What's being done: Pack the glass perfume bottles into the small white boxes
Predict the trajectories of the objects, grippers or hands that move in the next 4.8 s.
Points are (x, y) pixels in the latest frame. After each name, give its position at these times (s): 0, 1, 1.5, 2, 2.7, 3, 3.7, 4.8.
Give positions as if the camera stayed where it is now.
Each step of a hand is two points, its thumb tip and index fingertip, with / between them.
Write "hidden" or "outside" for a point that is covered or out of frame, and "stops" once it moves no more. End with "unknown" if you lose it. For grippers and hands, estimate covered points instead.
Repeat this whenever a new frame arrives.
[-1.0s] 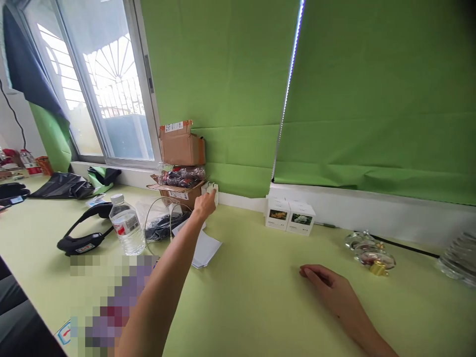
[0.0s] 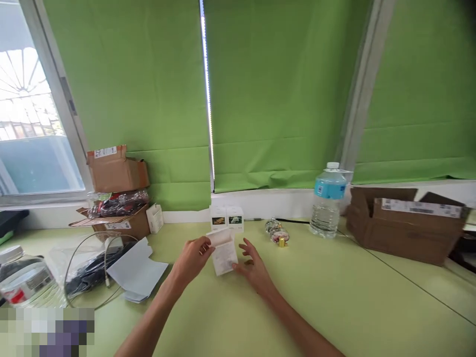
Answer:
small white box with red picture: (223, 252) (228, 267) (228, 266) (229, 265) (227, 265) (227, 266) hidden (231, 276)
white cardboard insert: (138, 268) (138, 268) (138, 268) (138, 268) (138, 268) (149, 251) (217, 262) (237, 242)
left hand: (212, 246)/(213, 247) (222, 280)/(220, 270) (220, 284)/(220, 271) (175, 258)/(177, 249) (126, 256)/(124, 253) (130, 247)/(126, 242) (201, 278)/(209, 272) (223, 270)/(219, 250)
right hand: (235, 265)/(241, 242) (237, 282)/(233, 269) (237, 282)/(231, 267) (236, 280)/(231, 267) (234, 281)/(230, 269) (246, 258)/(246, 251) (230, 279)/(224, 262) (246, 239)/(246, 237)

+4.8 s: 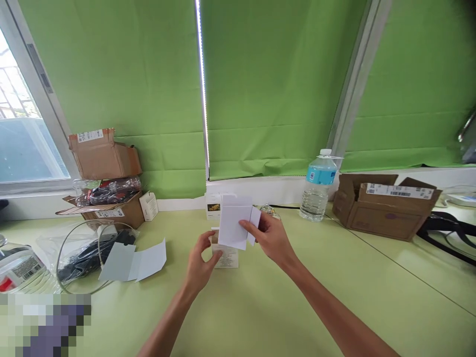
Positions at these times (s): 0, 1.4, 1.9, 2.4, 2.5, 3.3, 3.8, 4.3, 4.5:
small white box with red picture: (228, 257) (231, 261) (231, 261) (231, 261) (231, 261) (229, 249) (226, 231) stops
white cardboard insert: (236, 223) (226, 228) (226, 235) (228, 235) (229, 237) (227, 236) (225, 222) stops
round glass perfume bottle with pink label: (273, 220) (273, 220) (273, 220) (273, 220) (273, 220) (273, 220) (275, 220) (275, 220) (276, 230)
gold perfume cap: (274, 225) (274, 225) (274, 225) (274, 225) (274, 225) (274, 225) (274, 225) (275, 228) (275, 238)
left hand: (221, 252)/(216, 234) (221, 255)/(215, 239) (221, 255)/(214, 237) (221, 255)/(215, 238) (221, 255)/(215, 238) (226, 264)/(223, 254) (222, 245)/(221, 236) (218, 237)/(212, 229) (214, 236)/(213, 234)
right hand: (244, 221)/(243, 220) (229, 232)/(234, 222) (232, 234)/(232, 219) (237, 228)/(235, 224) (238, 228)/(234, 226) (284, 212)/(281, 213) (278, 221)/(278, 215) (279, 225)/(279, 223) (281, 234)/(279, 231)

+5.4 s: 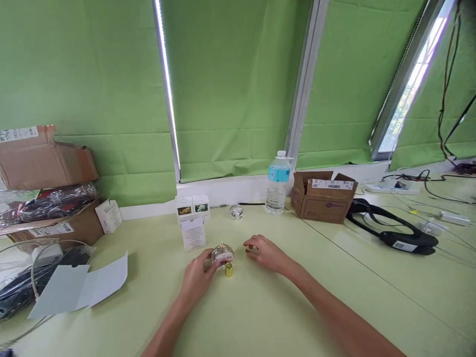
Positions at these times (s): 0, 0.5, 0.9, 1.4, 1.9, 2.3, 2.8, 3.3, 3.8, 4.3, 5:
gold perfume cap: (229, 269) (229, 269) (229, 269) (229, 269) (229, 269) (229, 269) (228, 265) (223, 241) stops
small gold spray nozzle: (248, 248) (231, 237) (223, 242) (221, 241) (222, 241) (223, 242) (222, 243) hidden hidden hidden hidden
right hand: (250, 252)/(245, 250) (230, 240)/(226, 236) (223, 243)/(220, 246) (222, 246)/(220, 250) (223, 245)/(221, 250) (224, 244)/(219, 243) (228, 268)/(223, 267) (227, 244)/(222, 240) (221, 244)/(220, 246) (234, 232)/(232, 231) (235, 233)/(233, 235)

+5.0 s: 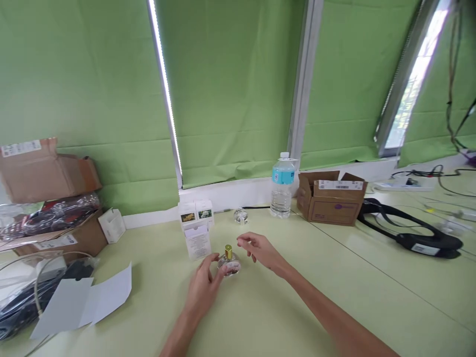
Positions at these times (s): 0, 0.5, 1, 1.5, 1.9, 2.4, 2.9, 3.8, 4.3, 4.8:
small white box with red picture: (198, 243) (198, 243) (199, 244) (209, 257) stops
white cardboard insert: (196, 232) (196, 232) (198, 232) (207, 245) (206, 244) (209, 244) (208, 244) stops
round glass perfume bottle with pink label: (229, 266) (229, 265) (226, 265) (210, 232) (208, 234) (209, 238) (206, 241) (209, 241) hidden hidden
gold perfume cap: (228, 253) (228, 253) (227, 252) (216, 222) (213, 226) (209, 227) (214, 232) (217, 235) (215, 237) hidden
left hand: (221, 266)/(219, 258) (190, 241)/(188, 230) (192, 239)/(193, 239) (201, 248)/(200, 248) (204, 242)/(202, 241) (204, 242)/(204, 235) (207, 248)/(206, 240) (205, 251)/(208, 244) (205, 250)/(209, 242) (207, 250)/(211, 248)
right hand: (241, 242)/(239, 243) (228, 270)/(230, 262) (226, 267)/(230, 263) (216, 234)/(215, 226) (212, 237)/(210, 230) (212, 241)/(210, 234) (211, 237)/(213, 237) (209, 237)/(210, 240) (209, 237)/(210, 240) (207, 242)/(210, 249)

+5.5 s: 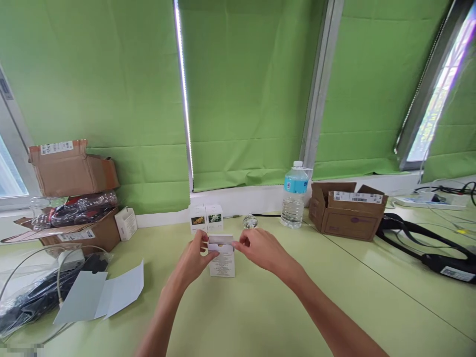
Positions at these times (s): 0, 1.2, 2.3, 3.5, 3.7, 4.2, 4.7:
small white box with red picture: (222, 260) (222, 261) (223, 262) (219, 262) (220, 266) (207, 251) (200, 226)
left hand: (216, 252)/(210, 244) (218, 248)/(220, 242) (218, 251)/(221, 245) (222, 273)/(215, 252) (214, 266)/(216, 258) (185, 251)/(186, 267) (191, 251)/(193, 264)
right hand: (234, 242)/(241, 248) (229, 245)/(223, 245) (230, 248)/(226, 253) (225, 279)/(221, 265) (227, 275)/(224, 263) (211, 262)/(214, 250) (201, 241)/(204, 244)

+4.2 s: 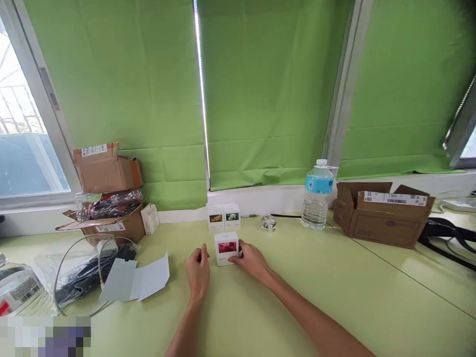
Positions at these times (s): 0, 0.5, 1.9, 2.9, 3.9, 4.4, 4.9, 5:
small white box with red picture: (227, 249) (218, 225) stops
small white box: (150, 218) (150, 218) (150, 216) (210, 232) (227, 266) (229, 261) stops
white cardboard insert: (135, 280) (135, 280) (135, 280) (135, 280) (139, 280) (161, 269) (191, 254) (203, 259)
left hand: (207, 247)/(208, 262) (212, 247)/(214, 260) (157, 229)/(155, 222) (198, 236)/(201, 235) (121, 271)/(103, 280) unknown
right hand: (232, 259)/(234, 248) (220, 239)/(223, 242) (234, 282)/(242, 289) (239, 270)/(241, 253) (239, 280)/(234, 263) (253, 262)/(253, 259) (232, 293)/(226, 272) (235, 287)/(229, 274)

